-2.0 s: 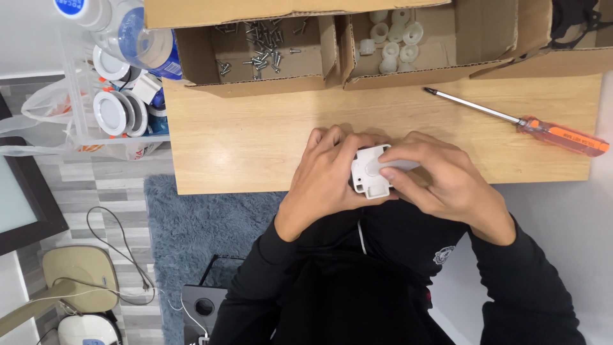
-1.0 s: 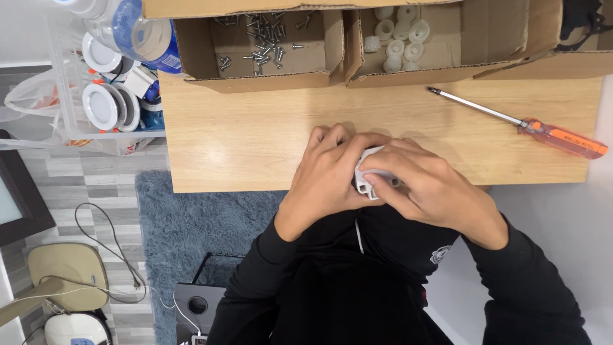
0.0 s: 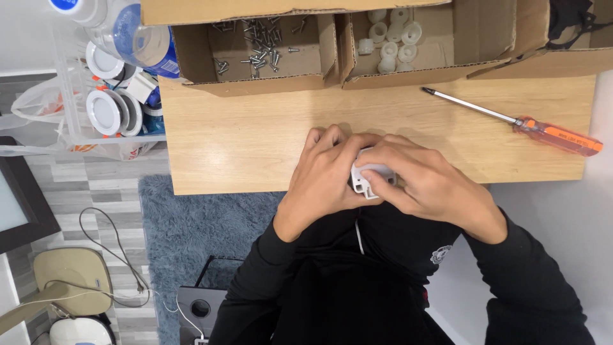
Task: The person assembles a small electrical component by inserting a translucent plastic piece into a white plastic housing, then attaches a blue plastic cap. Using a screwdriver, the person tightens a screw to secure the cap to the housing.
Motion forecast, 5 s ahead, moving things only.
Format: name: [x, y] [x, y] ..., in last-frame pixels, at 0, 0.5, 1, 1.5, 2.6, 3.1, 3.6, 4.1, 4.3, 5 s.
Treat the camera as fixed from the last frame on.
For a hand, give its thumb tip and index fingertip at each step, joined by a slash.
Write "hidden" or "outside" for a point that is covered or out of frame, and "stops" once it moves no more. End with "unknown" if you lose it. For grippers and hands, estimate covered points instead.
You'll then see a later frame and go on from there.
white plastic housing: [371, 173] [369, 174] [370, 175] [370, 175] [372, 172] [367, 161] [373, 155] [378, 157] [384, 158] [383, 151]
small thin whitish sheet: [376, 171] [376, 172] [376, 173] [377, 174] [404, 141] [422, 124] [422, 112] stops
left hand: [388, 192]/[379, 139] [387, 192]/[378, 138] [387, 193]/[378, 140] [388, 193]/[378, 138] [397, 198]/[386, 141] [384, 184]/[367, 131] [377, 178]/[374, 144] [387, 183]/[375, 119] [384, 188]/[379, 134] [383, 178]/[380, 128]
right hand: [372, 173]/[353, 161] [372, 174]/[355, 166] [370, 175]/[351, 164] [370, 175]/[351, 166] [413, 145]/[411, 134] [407, 143]/[410, 125] [377, 175]/[388, 117] [378, 182]/[390, 127] [399, 188]/[398, 105] [394, 174]/[395, 109]

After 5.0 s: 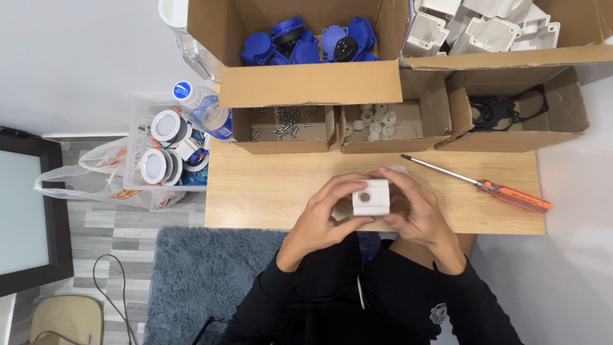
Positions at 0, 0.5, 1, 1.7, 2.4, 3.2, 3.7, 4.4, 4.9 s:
left hand: [371, 218]/[368, 180] [367, 224]/[363, 178] [365, 217]/[358, 173] [367, 220]/[357, 171] [370, 224]/[357, 174] stops
right hand: [379, 215]/[379, 168] [375, 230]/[379, 171] [372, 218]/[374, 181] [371, 219]/[371, 183] [372, 215]/[374, 177] [367, 223]/[374, 172] [370, 215]/[372, 177] [372, 217]/[372, 180] [376, 213]/[377, 173]

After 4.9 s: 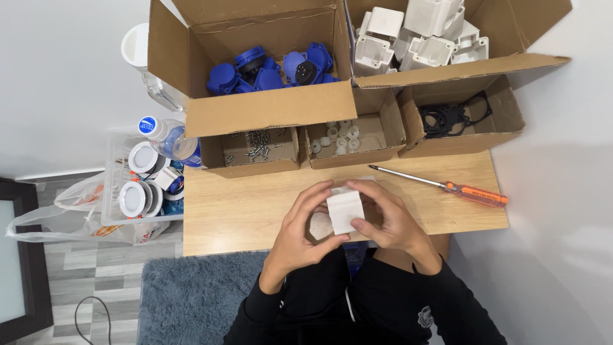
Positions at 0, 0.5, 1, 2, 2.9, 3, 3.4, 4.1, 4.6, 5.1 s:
left hand: [349, 234]/[332, 187] [342, 225]/[338, 196] [346, 234]/[328, 185] [333, 268]/[316, 217] [198, 223]/[191, 213] [197, 230]/[190, 222] unknown
right hand: [352, 221]/[349, 182] [353, 219]/[348, 180] [352, 228]/[344, 195] [350, 220]/[353, 180] stops

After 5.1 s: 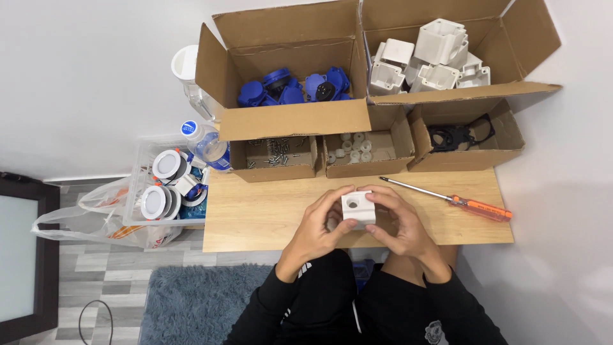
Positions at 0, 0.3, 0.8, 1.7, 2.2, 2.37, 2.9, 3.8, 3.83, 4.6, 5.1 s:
white plastic housing: [358, 208] [360, 207] [359, 209] [482, 50] stops
white housing with blue cap: hidden hidden hidden hidden [187, 181] [187, 181] [203, 179] [200, 186] [196, 188] [324, 222] [358, 222]
left hand: [357, 221]/[351, 186] [362, 231]/[358, 195] [362, 230]/[357, 193] [357, 225]/[353, 193] [278, 233]/[271, 214] [233, 222]/[221, 207] [213, 179]/[192, 176] [209, 185]/[191, 177] [204, 188]/[188, 180] [324, 238]/[323, 213] [357, 227]/[358, 216]
right hand: [364, 226]/[364, 191] [369, 221]/[367, 186] [365, 225]/[365, 186] [502, 37]/outside unknown

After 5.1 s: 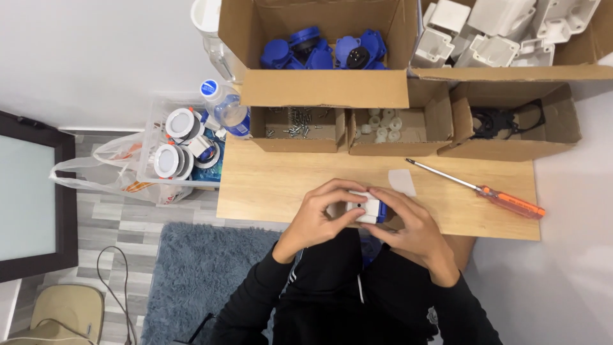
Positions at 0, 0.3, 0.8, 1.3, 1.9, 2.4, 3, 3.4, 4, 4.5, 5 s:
translucent round plastic plug: [359, 205] [359, 205] [359, 206] hidden hidden [342, 182] [342, 177] [326, 184] [329, 186] stops
left hand: [364, 213]/[367, 202] [378, 219]/[358, 208] [371, 210]/[374, 197] [367, 210]/[379, 203] [363, 209]/[375, 204] [345, 187]/[351, 176] [341, 181]/[343, 165] [317, 170]/[340, 177] [319, 175]/[341, 179] [328, 180]/[338, 175] [338, 189]/[335, 182]

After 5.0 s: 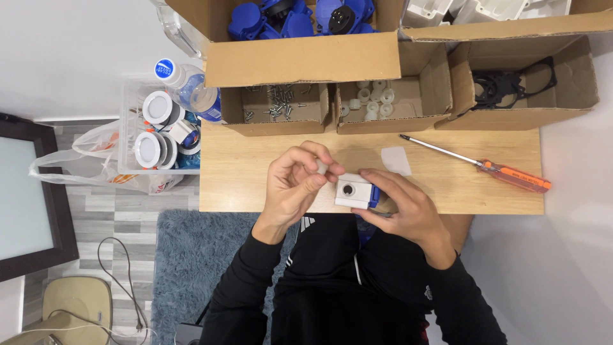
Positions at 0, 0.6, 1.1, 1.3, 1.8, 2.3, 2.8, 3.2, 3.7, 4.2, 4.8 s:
white housing with blue cap: [356, 192] [356, 192] [356, 192] [356, 194] [352, 186] [352, 175] stops
translucent round plastic plug: [320, 167] [348, 150] [348, 90] stops
orange-handled screwdriver: [480, 164] [480, 164] [480, 164] [480, 164] [474, 167] [477, 204] [456, 211] [454, 217] stops
left hand: [323, 174]/[319, 167] [356, 153]/[356, 145] [374, 139]/[372, 135] [373, 189]/[374, 176] [367, 203]/[366, 176] [362, 193]/[364, 165] stops
right hand: [359, 209]/[364, 172] [359, 209]/[365, 173] [359, 210]/[366, 174] [362, 215]/[371, 174] [488, 185]/[504, 165] [523, 221]/[540, 214] [508, 225]/[516, 214] [499, 229]/[501, 221] [478, 239]/[498, 219] [481, 233]/[490, 217] [482, 236]/[492, 218]

